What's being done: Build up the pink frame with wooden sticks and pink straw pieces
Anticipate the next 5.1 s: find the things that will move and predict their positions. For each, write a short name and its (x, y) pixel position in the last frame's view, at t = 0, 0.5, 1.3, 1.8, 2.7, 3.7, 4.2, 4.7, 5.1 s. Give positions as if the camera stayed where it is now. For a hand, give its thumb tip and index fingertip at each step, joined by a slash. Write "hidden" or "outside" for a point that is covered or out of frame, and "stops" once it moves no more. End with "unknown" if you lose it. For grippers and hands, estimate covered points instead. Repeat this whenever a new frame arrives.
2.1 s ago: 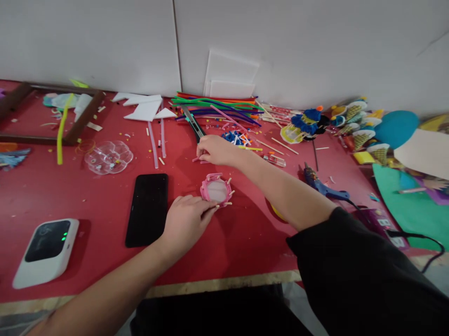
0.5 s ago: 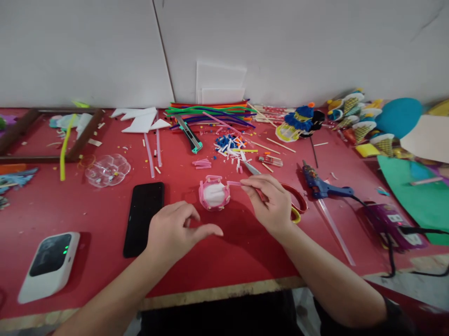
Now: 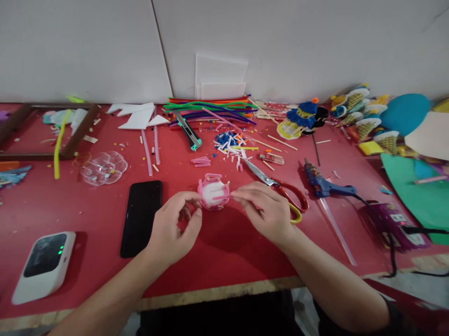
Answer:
short pink straw piece: (227, 196) (218, 205) (241, 213) (234, 205) stops
left hand: (196, 209)/(201, 203) (204, 212)/(208, 210) (205, 213)/(207, 204) (206, 210)/(207, 207) (205, 210)/(206, 206) (209, 210)/(210, 206) stops
right hand: (242, 198)/(229, 198) (234, 208)/(225, 208) (246, 205)/(241, 212) (247, 199)/(234, 203) (260, 182)/(253, 187) (223, 208)/(217, 207) (223, 204)/(218, 206) (220, 207)/(218, 208) (220, 207)/(217, 208)

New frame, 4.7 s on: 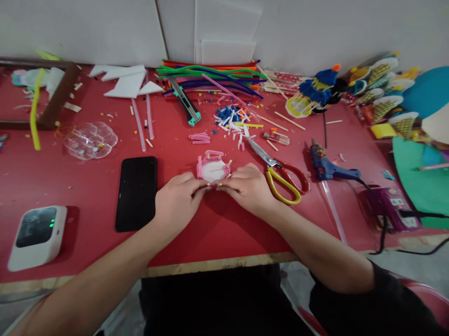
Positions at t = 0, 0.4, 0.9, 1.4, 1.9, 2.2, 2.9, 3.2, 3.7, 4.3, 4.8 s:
pink frame with white base and wooden posts: (213, 170) (213, 169) (214, 170) (214, 171) (213, 170) (213, 171) (213, 171) (214, 171) (215, 169) (219, 181) (216, 182)
short pink straw piece: (232, 184) (232, 184) (232, 184) (232, 184) (236, 186) (238, 179) hidden hidden hidden (224, 213) (224, 213)
left hand: (205, 187)/(207, 187) (205, 187)/(206, 187) (205, 187)/(206, 187) (206, 187)/(206, 187) (206, 188)/(206, 187) (206, 188)/(206, 187) (208, 189)/(208, 187) (206, 188)/(210, 186) (206, 184)/(207, 183) (199, 182)/(204, 184) (183, 184)/(193, 177)
right hand: (217, 186)/(214, 188) (217, 186)/(214, 188) (216, 187)/(214, 188) (241, 184)/(239, 184) (240, 183)/(240, 187) (246, 181)/(245, 185) (222, 188)/(216, 189) (220, 188)/(216, 190) (219, 188)/(214, 191) (242, 170)/(228, 154) (235, 177)/(227, 161)

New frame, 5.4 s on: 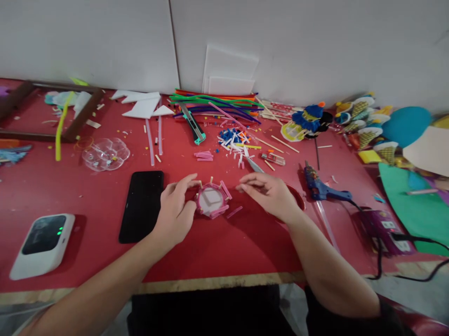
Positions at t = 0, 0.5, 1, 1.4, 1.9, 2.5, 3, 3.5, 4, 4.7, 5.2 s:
pink frame with white base and wooden posts: (212, 199) (215, 214) (215, 211) (210, 193) (205, 185) (214, 182) stops
short pink straw piece: (234, 212) (234, 212) (234, 212) (234, 212) (234, 212) (234, 212) (234, 212) (234, 212) (226, 230) (212, 192) (210, 195)
left hand: (189, 202)/(197, 181) (205, 215)/(205, 190) (207, 196)/(201, 178) (198, 196)/(199, 189) (212, 207)/(196, 220) (206, 201)/(208, 197) (204, 199)/(208, 197) (204, 198)/(207, 198) (205, 199)/(208, 199) (207, 200)/(208, 199) (206, 200)/(204, 204)
right hand: (242, 190)/(239, 187) (225, 197)/(226, 187) (223, 200)/(222, 191) (225, 195)/(222, 195) (231, 189)/(225, 187) (220, 199)/(213, 198) (218, 199)/(214, 200) (221, 197)/(219, 200) (229, 226)/(228, 231) (230, 194)/(216, 194) (225, 195)/(212, 198)

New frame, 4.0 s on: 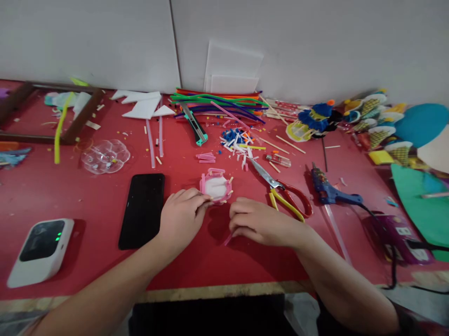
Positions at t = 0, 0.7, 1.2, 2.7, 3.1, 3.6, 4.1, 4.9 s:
pink frame with white base and wooden posts: (216, 187) (215, 185) (216, 184) (217, 186) (216, 185) (216, 186) (220, 187) (218, 196)
short pink straw piece: (229, 237) (216, 197) (214, 199) (219, 199) (218, 199) (217, 199) (214, 198) (203, 195)
left hand: (208, 202)/(210, 201) (210, 203)/(210, 202) (208, 203)/(206, 207) (205, 203)/(210, 203) (206, 202)/(209, 202) (207, 204)/(210, 200) (202, 199)/(206, 199) (193, 195)/(198, 194)
right hand: (232, 231)/(231, 236) (234, 198)/(219, 199) (229, 200)/(215, 203) (226, 204)/(236, 205) (224, 202)/(219, 203) (223, 201)/(219, 204) (220, 206)/(220, 213) (235, 202)/(235, 201)

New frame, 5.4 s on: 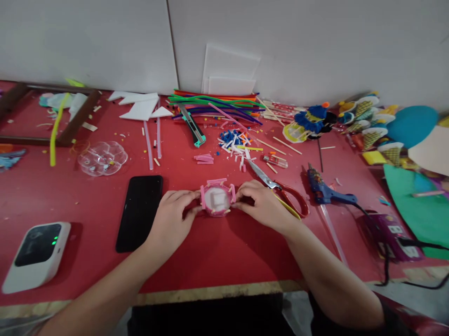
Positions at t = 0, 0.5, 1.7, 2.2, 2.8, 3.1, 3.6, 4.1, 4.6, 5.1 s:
short pink straw piece: (203, 197) (205, 200) (210, 200) (210, 199) (210, 200) (210, 201) (210, 199) (210, 199) (210, 201) (210, 204)
left hand: (197, 206)/(201, 197) (199, 207)/(203, 199) (205, 207)/(207, 198) (207, 208)/(207, 199) stops
right hand: (235, 203)/(236, 205) (240, 203)/(238, 204) (249, 195)/(241, 195) (213, 224)/(202, 190) (212, 217)/(204, 191) (212, 216)/(203, 192) (211, 214)/(203, 191) (210, 213)/(199, 190) (209, 202)/(206, 200) (210, 202)/(206, 198)

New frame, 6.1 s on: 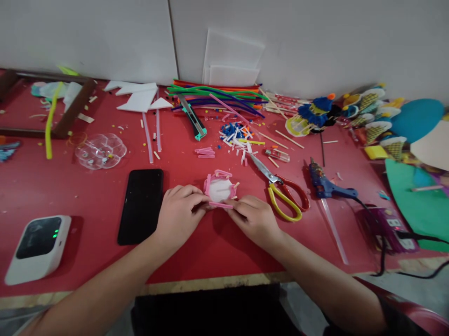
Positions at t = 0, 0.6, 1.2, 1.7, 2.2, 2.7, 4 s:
short pink straw piece: (220, 205) (220, 203) (220, 203) (221, 202) (224, 185) (225, 187) (218, 202)
left hand: (206, 203)/(210, 202) (205, 204)/(212, 202) (206, 204)/(212, 200) (209, 205)/(214, 200) (216, 201)/(215, 196) (213, 200)/(214, 199) (203, 203)/(212, 201)
right hand: (230, 207)/(222, 204) (227, 207)/(222, 207) (227, 206)/(223, 209) (227, 204)/(221, 206) (234, 202)/(229, 201) (237, 201)/(229, 202) (225, 204)/(218, 202)

